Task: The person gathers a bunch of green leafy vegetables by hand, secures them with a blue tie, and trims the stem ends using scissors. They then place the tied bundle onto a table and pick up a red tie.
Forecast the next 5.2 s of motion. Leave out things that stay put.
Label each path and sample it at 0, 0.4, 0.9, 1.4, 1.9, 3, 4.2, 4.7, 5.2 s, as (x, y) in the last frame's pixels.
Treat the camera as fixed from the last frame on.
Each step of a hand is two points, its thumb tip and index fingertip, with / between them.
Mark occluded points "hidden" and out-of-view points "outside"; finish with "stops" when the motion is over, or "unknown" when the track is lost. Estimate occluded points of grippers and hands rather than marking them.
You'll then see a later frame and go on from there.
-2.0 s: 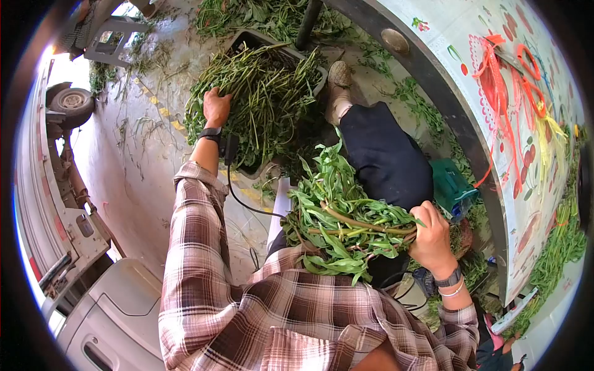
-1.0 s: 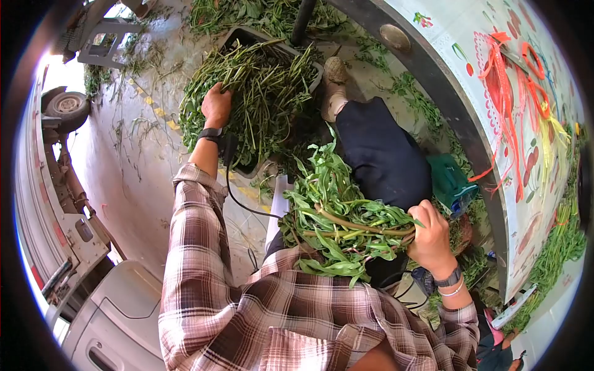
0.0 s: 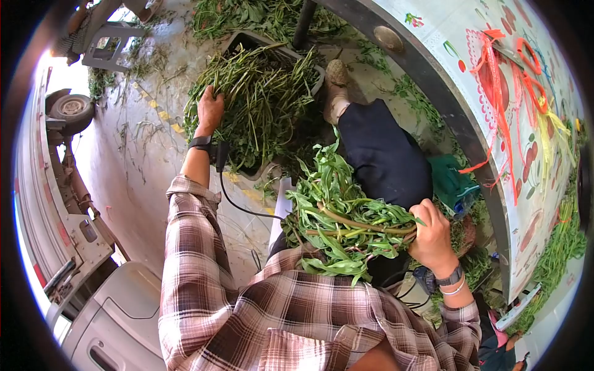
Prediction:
handful of green stems: hidden hidden hidden (203, 102) (175, 125) (182, 107) (206, 110) (203, 101) (196, 96)
left hand: (222, 93)/(212, 86) (223, 93)/(214, 87) (235, 96)/(227, 90) (212, 97)/(208, 99) (163, 117)/(166, 113) (180, 92)/(185, 98) (216, 113)/(213, 112) (212, 98)/(209, 96) (206, 90)/(205, 88)

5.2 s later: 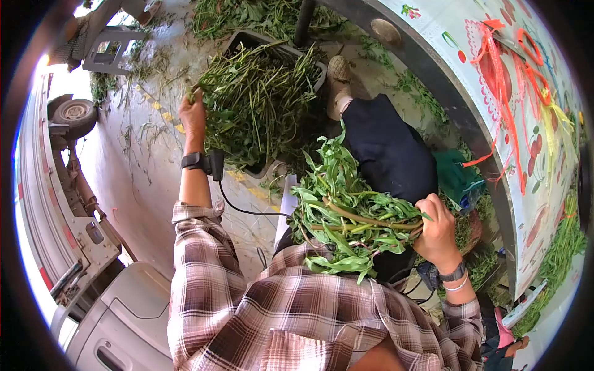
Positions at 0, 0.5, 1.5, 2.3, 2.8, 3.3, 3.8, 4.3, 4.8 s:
bunch of leafy green vegetables: (353, 215) (352, 216) (352, 217) (353, 220) (351, 223) (354, 217) (375, 212) (379, 210) (382, 209)
handful of green stems: (199, 96) (198, 94) (203, 102) (200, 100) (207, 118) hidden hidden hidden hidden
left hand: (208, 90)/(207, 88) (202, 86)/(203, 83) (206, 89)/(212, 93) (208, 96)/(207, 80) (212, 104)/(221, 112) (428, 254)/(438, 235) (415, 246)/(449, 226) (404, 230)/(430, 207) (403, 228)/(430, 210)
right hand: (419, 224)/(420, 209) (420, 224)/(420, 210) (416, 224)/(420, 209) (419, 229)/(420, 214) (419, 234)/(419, 222) (413, 222)/(411, 212) (409, 223)/(416, 211) (451, 239)/(452, 207) (447, 228)/(443, 201)

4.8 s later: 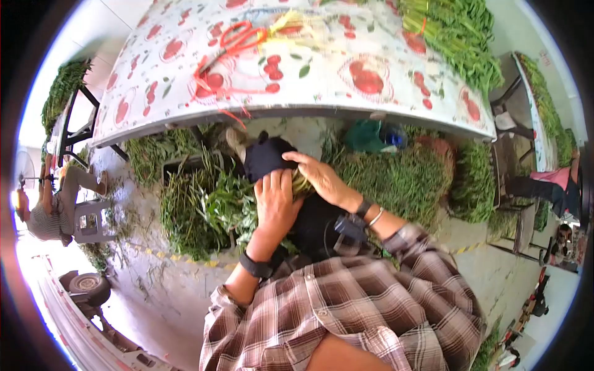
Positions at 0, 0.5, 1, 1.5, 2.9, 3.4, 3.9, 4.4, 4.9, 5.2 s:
bunch of leafy green vegetables: (249, 197) (248, 200) (246, 211) stops
red tie: (227, 91) (227, 91) (227, 91) (227, 91) (268, 45) (242, 82) (235, 81) (233, 78) (229, 77) (226, 76)
left hand: (299, 199)/(290, 170) (298, 199)/(288, 173) (291, 209)/(279, 185) (294, 206)/(279, 181) (293, 207)/(277, 179) stops
right hand: (302, 168)/(288, 157) (311, 187)/(294, 167) (313, 189)/(299, 175) (276, 101)/(274, 93) (313, 40)/(312, 38) (256, 66)/(257, 60) (243, 75)/(246, 76) (244, 73)/(240, 74) (237, 73)/(231, 75) (229, 72)/(225, 76)

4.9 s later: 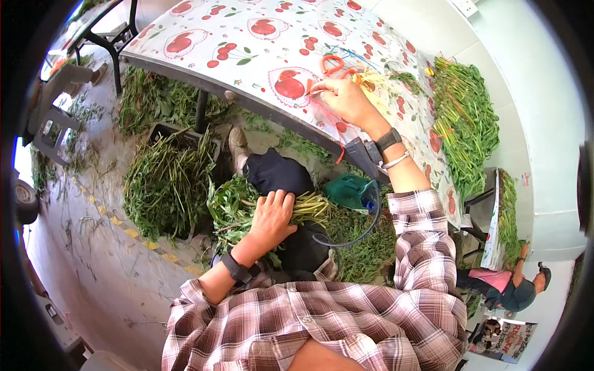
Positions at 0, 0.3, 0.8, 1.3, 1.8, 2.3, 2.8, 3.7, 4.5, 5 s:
blue tie: (351, 54) (351, 54) (351, 54) (344, 52) (356, 57) (348, 54) (356, 56) (363, 50) (418, 47) (455, 20)
red tie: (316, 95) (317, 93) (340, 115) stops
right hand: (324, 96)/(314, 93) (321, 91)/(311, 91) (351, 76)/(347, 73) (347, 54)/(350, 62) (372, 40)/(371, 43) (356, 51)/(359, 60) (364, 48)/(364, 51) (372, 42)/(372, 44) (431, 30)/(430, 32) (457, 24)/(451, 21)

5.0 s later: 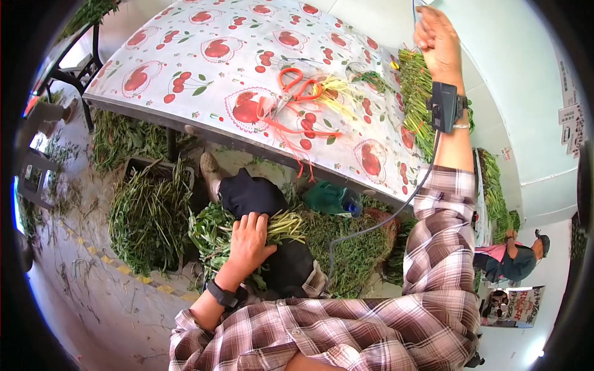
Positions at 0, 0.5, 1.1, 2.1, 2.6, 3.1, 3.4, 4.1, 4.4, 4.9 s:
bunch of leafy green vegetables: (232, 234) (232, 234) (234, 237) (244, 244) (241, 242) (240, 240) stops
blue tie: (414, 11) (380, 57) (333, 213) (280, 217) (281, 228) (282, 213) (279, 211) (262, 215) (266, 215) (274, 214)
left hand: (272, 248)/(266, 217) (271, 247)/(265, 218) (271, 245)/(267, 218) (277, 261)/(284, 237) (277, 258)/(281, 234) (274, 256)/(278, 230) (272, 254)/(274, 228) (269, 247)/(267, 223) (268, 236)/(259, 215) (274, 233)/(263, 213)
right hand: (417, 15)/(410, 12) (380, 40)/(377, 40) (344, 207)/(343, 205) (284, 218)/(283, 216) (284, 227)/(283, 225) (298, 210)/(290, 200) (291, 213)/(284, 200) (291, 221)/(287, 216) (295, 229)/(293, 225) (293, 245)/(289, 242)

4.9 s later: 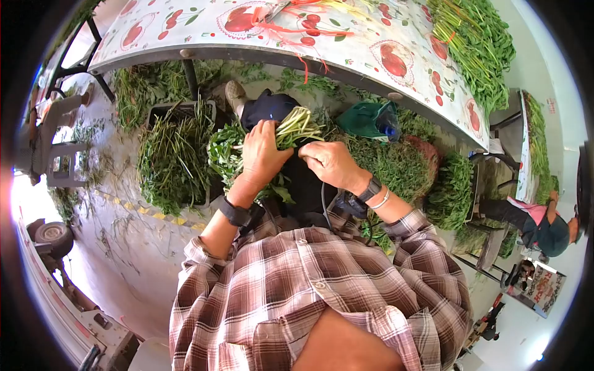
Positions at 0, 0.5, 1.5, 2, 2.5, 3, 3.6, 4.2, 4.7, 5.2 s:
bunch of leafy green vegetables: (251, 153) (255, 161) (244, 160) (244, 161) (242, 163) stops
blue tie: (285, 126) (293, 123) (301, 145) (299, 136) (291, 121) (298, 113) (292, 123) (295, 115) (292, 138) (292, 137)
left hand: (288, 148)/(275, 126) (298, 154)/(295, 140) (288, 142)/(292, 138) (289, 135)/(285, 120) (290, 142)/(280, 127) (290, 142)/(283, 128) (289, 141)/(281, 129) (288, 139)/(279, 127) (290, 146)/(283, 131) (287, 142)/(277, 127)
right hand: (307, 160)/(303, 156) (311, 161)/(308, 156) (302, 147)/(302, 143) (300, 140)/(299, 135) (302, 138)/(299, 132) (299, 143)/(294, 140) (300, 136)/(299, 130) (295, 143)/(290, 139) (299, 137)/(298, 133) (297, 144)/(301, 141)

